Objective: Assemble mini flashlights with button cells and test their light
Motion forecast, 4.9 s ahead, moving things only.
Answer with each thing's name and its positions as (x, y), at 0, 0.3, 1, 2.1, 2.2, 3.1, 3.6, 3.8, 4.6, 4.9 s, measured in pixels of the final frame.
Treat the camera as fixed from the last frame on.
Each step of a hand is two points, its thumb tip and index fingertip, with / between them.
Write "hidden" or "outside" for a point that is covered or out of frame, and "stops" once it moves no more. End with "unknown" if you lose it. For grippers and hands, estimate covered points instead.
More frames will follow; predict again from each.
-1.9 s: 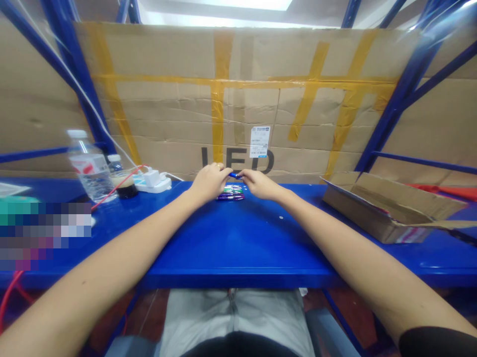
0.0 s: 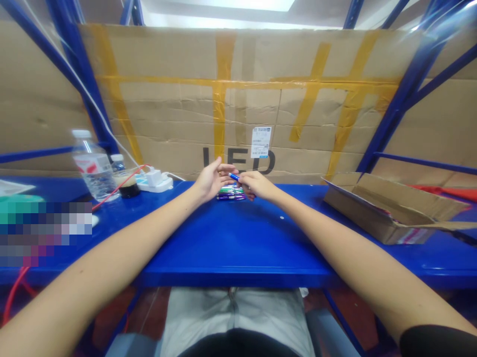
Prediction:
blue mini flashlight: (235, 178) (235, 184) (240, 194) (235, 188) (235, 187) (237, 193) (238, 193) (238, 193) (239, 188) (238, 187)
flashlight end cap with keychain clip: (247, 191) (247, 190) (248, 196) (248, 187) (248, 186) (255, 199) (255, 201) (255, 201) (247, 187) (245, 187)
left hand: (221, 157)/(234, 168) (235, 175)/(238, 176) (243, 201)/(241, 198) (237, 193)/(242, 188) (238, 193)/(241, 187) (240, 197)/(243, 197) (240, 198)/(244, 197) (239, 197)/(244, 197) (242, 190)/(244, 190) (243, 190)/(239, 192)
right hand: (239, 180)/(241, 186) (237, 185)/(239, 190) (234, 193)/(240, 201) (253, 190)/(248, 186) (252, 188)/(247, 186) (259, 205)/(257, 204) (262, 206)/(256, 208) (261, 207)/(258, 209) (249, 187)/(245, 190) (245, 188)/(243, 191)

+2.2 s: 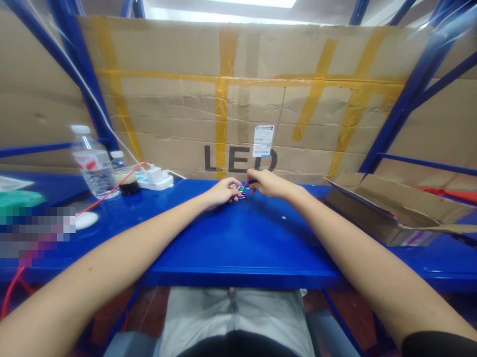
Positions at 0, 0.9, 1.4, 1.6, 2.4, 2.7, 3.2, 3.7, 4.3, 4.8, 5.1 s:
blue mini flashlight: (236, 186) (238, 192) (239, 192) (239, 192) (240, 187) (240, 186) (239, 181) (241, 182) stops
flashlight end cap with keychain clip: (250, 185) (256, 198) (257, 200) (257, 200) (248, 186) (246, 186) (246, 182) (247, 182) (250, 184) (252, 185) (253, 186)
left hand: (239, 192)/(242, 186) (241, 196)/(245, 196) (241, 197)/(245, 196) (241, 196)/(245, 196) (244, 189)/(245, 189) (245, 189)/(240, 191) (243, 185)/(242, 184) (242, 182)/(242, 180) (241, 183)/(246, 184) (243, 182)/(247, 186) (238, 183)/(242, 176)
right hand: (253, 187)/(249, 185) (260, 205)/(258, 203) (263, 205)/(257, 208) (263, 207)/(259, 209) (250, 186)/(246, 189) (247, 187)/(244, 190) (247, 181)/(246, 184) (246, 180)/(247, 183) (250, 184)/(254, 181) (250, 184)/(253, 182) (247, 183)/(248, 184)

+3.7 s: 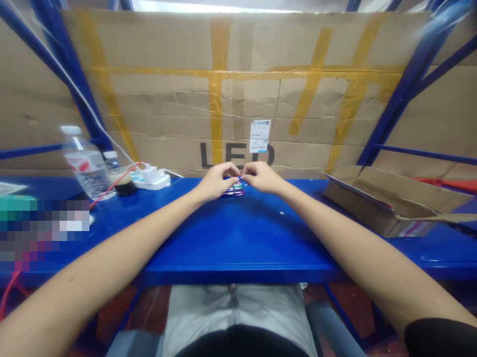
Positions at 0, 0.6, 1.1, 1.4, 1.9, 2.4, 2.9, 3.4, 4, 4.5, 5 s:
flashlight end cap with keychain clip: (244, 178) (247, 180) (249, 182) (250, 183) (247, 191) (249, 191) hidden hidden hidden hidden hidden
left hand: (238, 179)/(239, 176) (238, 180)/(243, 180) (240, 179)/(244, 183) (235, 180)/(239, 173) (243, 178)/(233, 175) (214, 151)/(232, 165) (209, 146)/(233, 162) stops
right hand: (244, 177)/(244, 180) (247, 180)/(251, 178) (247, 180)/(250, 178) (244, 180)/(245, 181) (234, 187)/(236, 192) (232, 187)/(241, 188) (233, 185)/(230, 188) (234, 182)/(225, 182) stops

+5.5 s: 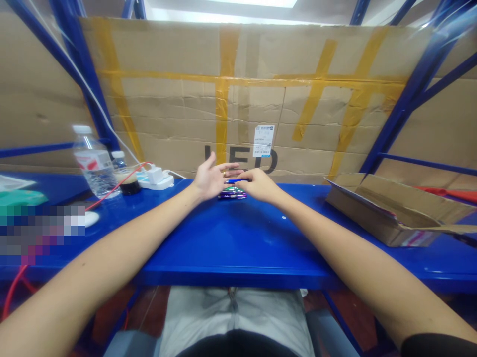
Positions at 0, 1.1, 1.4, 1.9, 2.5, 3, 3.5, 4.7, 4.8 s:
blue mini flashlight: (235, 180) (239, 178) (239, 178) (236, 178) (233, 179) (231, 197) (226, 195) (246, 193) (246, 192)
flashlight end cap with keychain clip: hidden (247, 179) (247, 179) (247, 181) (250, 183) (250, 199) (251, 196) hidden hidden
left hand: (217, 149)/(239, 166) (239, 177)/(237, 182) (243, 177)/(239, 181) (242, 178)/(240, 181) (239, 184)/(241, 180) (226, 202)/(235, 204) (223, 204)/(223, 203) (229, 206)/(233, 205) (229, 207)/(232, 207)
right hand: (237, 184)/(231, 186) (247, 177)/(248, 183) (247, 177)/(253, 186) (244, 178)/(249, 186) (247, 180)/(253, 186) (246, 205)/(253, 208) (256, 199)/(249, 197) (246, 201)/(251, 202) (247, 202)/(249, 202)

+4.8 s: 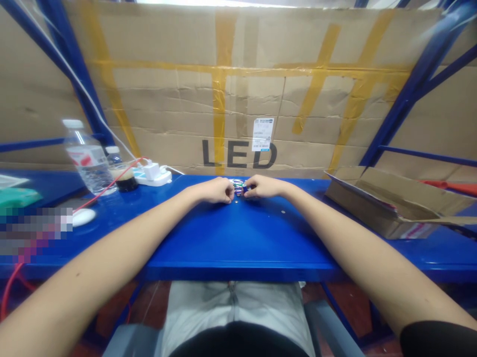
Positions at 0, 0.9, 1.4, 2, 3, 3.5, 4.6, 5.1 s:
blue mini flashlight: (244, 187) (244, 185) (244, 181) (243, 177) (245, 174) (245, 173) (245, 171) (245, 177)
left hand: (228, 202)/(231, 202) (240, 184)/(244, 180) (241, 182)/(245, 181) (241, 181)/(244, 179) (244, 181)/(243, 179) (244, 177)/(244, 177) stops
right hand: (246, 197)/(248, 197) (245, 192)/(245, 194) (244, 186)/(239, 187) (244, 181)/(238, 182) (249, 169)/(247, 174) (249, 172)/(242, 171) (247, 175)/(243, 173) (248, 181)/(244, 176)

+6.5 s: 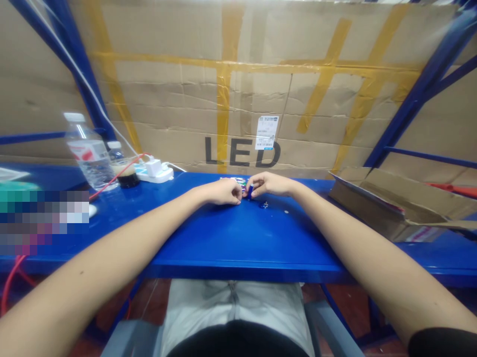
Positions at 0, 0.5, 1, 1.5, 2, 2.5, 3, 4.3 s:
left hand: (237, 203)/(239, 203) (234, 202)/(236, 205) (241, 205)/(241, 207) (246, 199)/(246, 200) (253, 195)/(255, 195) (238, 189)/(242, 191) (238, 197)/(239, 200) (248, 191)/(248, 188)

